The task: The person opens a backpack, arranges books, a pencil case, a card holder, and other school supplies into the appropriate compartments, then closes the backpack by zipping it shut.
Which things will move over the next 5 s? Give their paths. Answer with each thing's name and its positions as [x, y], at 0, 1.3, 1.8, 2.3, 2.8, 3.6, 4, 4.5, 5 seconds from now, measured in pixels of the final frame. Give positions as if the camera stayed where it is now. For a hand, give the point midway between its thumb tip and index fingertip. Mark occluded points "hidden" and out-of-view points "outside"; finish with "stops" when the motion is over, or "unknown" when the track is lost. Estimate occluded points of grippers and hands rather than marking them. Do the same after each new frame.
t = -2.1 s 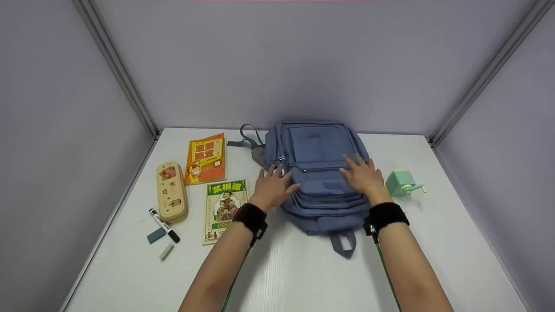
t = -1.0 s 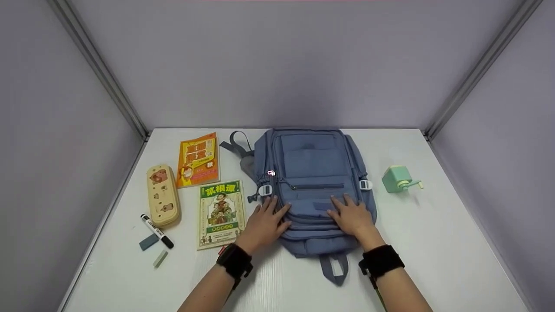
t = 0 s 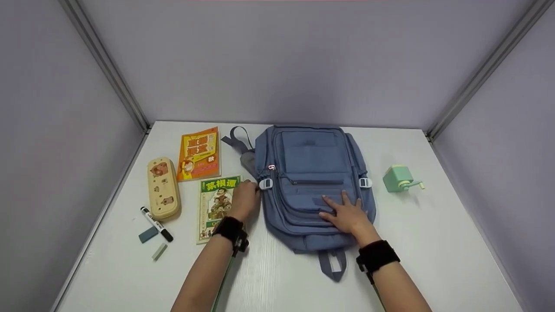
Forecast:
blue backpack: [315, 186] [315, 173] [316, 173] [315, 173] [315, 173] [316, 176] stops
left hand: [257, 193] [267, 219] [287, 222] [287, 218] [284, 206] [285, 210] [281, 206] [305, 211] [307, 217]

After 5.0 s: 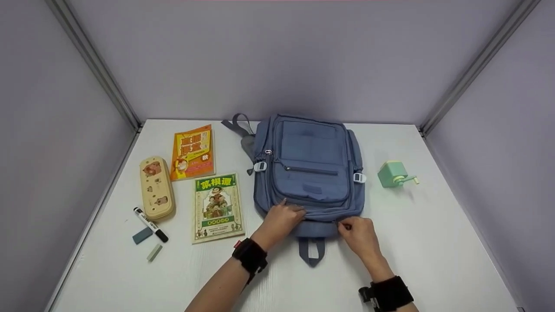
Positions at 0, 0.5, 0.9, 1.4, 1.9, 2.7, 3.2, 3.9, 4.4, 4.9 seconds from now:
blue backpack: [310, 175] [308, 179] [309, 178] [308, 179] [308, 178] [305, 180] [301, 181] [299, 180] stops
left hand: [304, 215] [301, 218] [302, 222] [302, 223] [302, 222] [297, 200] [289, 175] [254, 158] [211, 197] [212, 225]
right hand: [338, 226] [364, 220] [369, 205] [369, 189] [367, 181] [322, 196] [325, 193] [328, 164] [336, 151] [337, 152]

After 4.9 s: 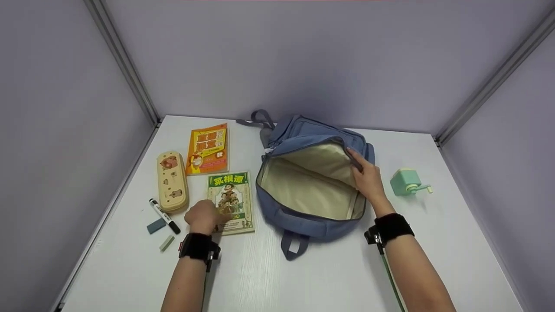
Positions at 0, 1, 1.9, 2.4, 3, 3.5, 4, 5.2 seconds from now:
green and cream illustrated book: [230, 203] [233, 185] [270, 182] [295, 176] [300, 173] [300, 173] stops
left hand: [223, 220] [214, 178] [240, 174] [259, 172] [276, 170] [279, 171] [281, 177] [232, 170]
right hand: [350, 156] [350, 158] [346, 144] [345, 142] [344, 142] [341, 144] stops

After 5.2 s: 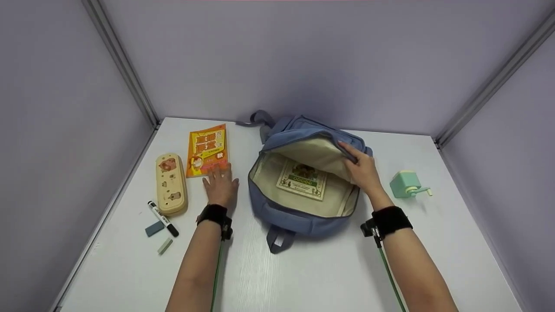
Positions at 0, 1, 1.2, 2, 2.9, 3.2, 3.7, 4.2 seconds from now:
orange book: [207, 151] [221, 172] [224, 177] [226, 177] [227, 176] [230, 168] [218, 163] [223, 176]
left hand: [231, 173] [245, 197] [246, 199] [214, 196] [215, 196] [215, 180] [201, 159] [195, 162]

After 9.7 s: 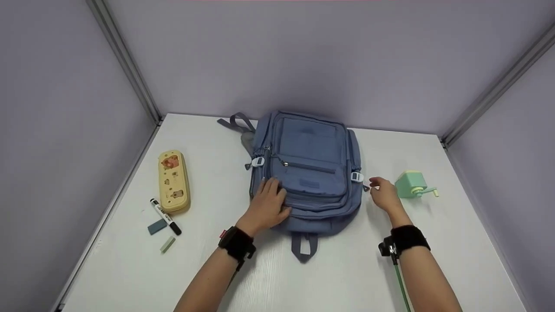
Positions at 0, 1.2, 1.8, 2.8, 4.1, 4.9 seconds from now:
left hand: [286, 202] [295, 208] [296, 207] [297, 206] [322, 217] [323, 225]
right hand: [371, 184] [364, 185] [364, 203] [345, 226] [318, 226] [333, 218]

